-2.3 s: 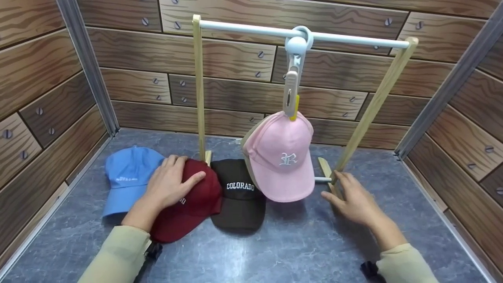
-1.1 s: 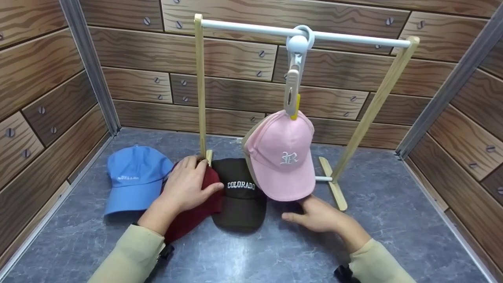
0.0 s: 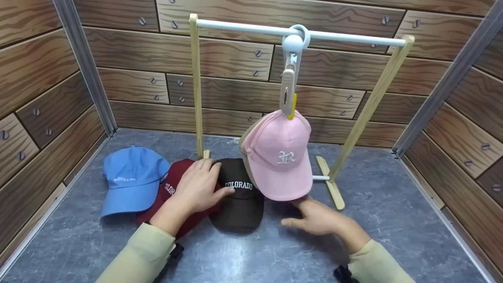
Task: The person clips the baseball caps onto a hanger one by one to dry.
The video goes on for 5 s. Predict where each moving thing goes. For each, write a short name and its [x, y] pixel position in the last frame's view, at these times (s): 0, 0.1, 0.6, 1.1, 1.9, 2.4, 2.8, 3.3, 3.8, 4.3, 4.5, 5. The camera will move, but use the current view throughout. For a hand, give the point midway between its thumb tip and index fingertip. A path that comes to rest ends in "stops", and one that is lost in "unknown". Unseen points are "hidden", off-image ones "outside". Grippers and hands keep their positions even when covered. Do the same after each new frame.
dark brown Colorado cap: [238, 194] [238, 194] [238, 194] [239, 195] [240, 198] [246, 207] [247, 220] [248, 232] [251, 238] [252, 237] stops
left hand: [235, 179] [237, 178] [241, 173] [242, 172] [244, 176] [246, 187] [247, 199] [250, 211] [254, 212] [254, 204] [256, 204] [266, 200]
right hand: [288, 209] [292, 206] [299, 204] [284, 219] [264, 230] [268, 233] [271, 242] [274, 250] [281, 226] [279, 208] [276, 207] [276, 202]

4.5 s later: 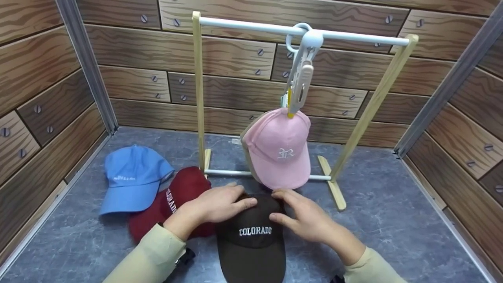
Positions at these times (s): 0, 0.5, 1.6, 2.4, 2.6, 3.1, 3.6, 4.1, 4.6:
dark brown Colorado cap: [253, 237] [256, 236] [260, 229] [261, 220] [261, 216] [265, 205] [266, 195] [267, 185] [269, 175]
left hand: [258, 203] [268, 199] [266, 189] [266, 182] [267, 180] [271, 173] [271, 163] [274, 155] [277, 146]
right hand: [278, 207] [278, 202] [284, 196] [284, 187] [284, 184] [285, 176] [286, 167] [289, 159] [294, 150]

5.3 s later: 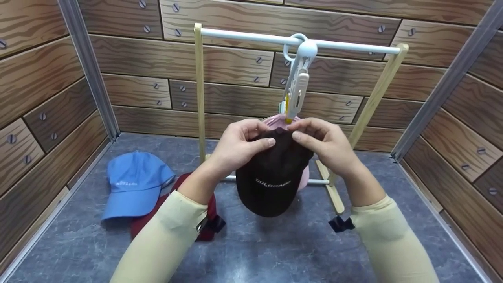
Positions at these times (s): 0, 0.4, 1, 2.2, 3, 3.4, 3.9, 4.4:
dark brown Colorado cap: [271, 174] [275, 172] [275, 171] [280, 161] [283, 159] [284, 160] stops
pale blue hanger with clips: [301, 67] [301, 67] [301, 68] [300, 68] [300, 73] [302, 74] stops
left hand: [281, 143] [286, 142] [287, 141] [286, 136] [287, 131] [288, 131] stops
right hand: [297, 138] [299, 125] [291, 107] [293, 99] [294, 100] [294, 101] [294, 102] [297, 105]

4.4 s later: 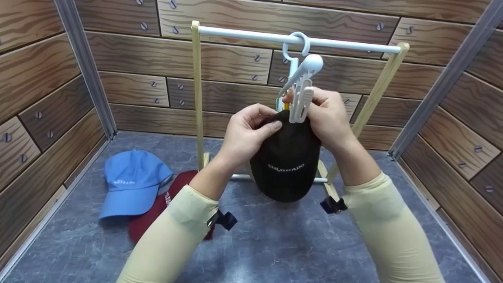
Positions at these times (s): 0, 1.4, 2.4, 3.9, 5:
dark brown Colorado cap: [286, 158] [271, 154] [268, 151] [264, 143] [264, 143]
dark red Colorado cap: [170, 197] [170, 197] [170, 197] [170, 197] [184, 213]
pale blue hanger with clips: [299, 75] [293, 82] [282, 80] [272, 77] [272, 77]
left hand: [288, 126] [260, 143] [251, 156] [223, 178] [213, 177]
right hand: [296, 103] [302, 141] [294, 161] [252, 193] [216, 209]

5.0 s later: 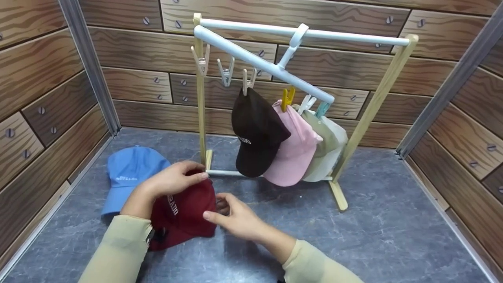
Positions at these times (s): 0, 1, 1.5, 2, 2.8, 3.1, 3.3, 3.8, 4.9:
dark red Colorado cap: [184, 211] [186, 210] [186, 211] [189, 212] [196, 218] [199, 219] [198, 219] [200, 219] [212, 207]
right hand: [218, 207] [205, 209] [209, 209] [218, 206] [227, 196] [228, 197] [229, 196] [231, 195] [241, 189]

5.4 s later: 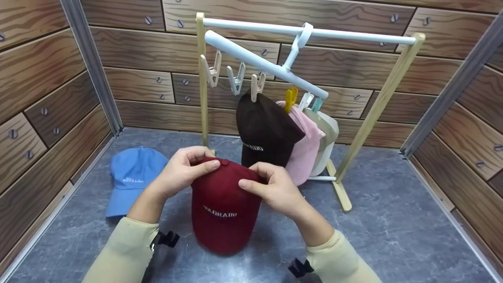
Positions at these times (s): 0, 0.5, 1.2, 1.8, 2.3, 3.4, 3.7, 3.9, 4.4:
dark red Colorado cap: [224, 207] [230, 198] [236, 182] [236, 172] [237, 164] [234, 161] [232, 160] stops
left hand: [227, 169] [232, 163] [233, 148] [233, 134] [234, 124] [232, 121] [230, 121] [229, 121] [226, 123]
right hand: [249, 185] [253, 178] [259, 160] [260, 148] [260, 138] [247, 96] [242, 89] [240, 85] [238, 81]

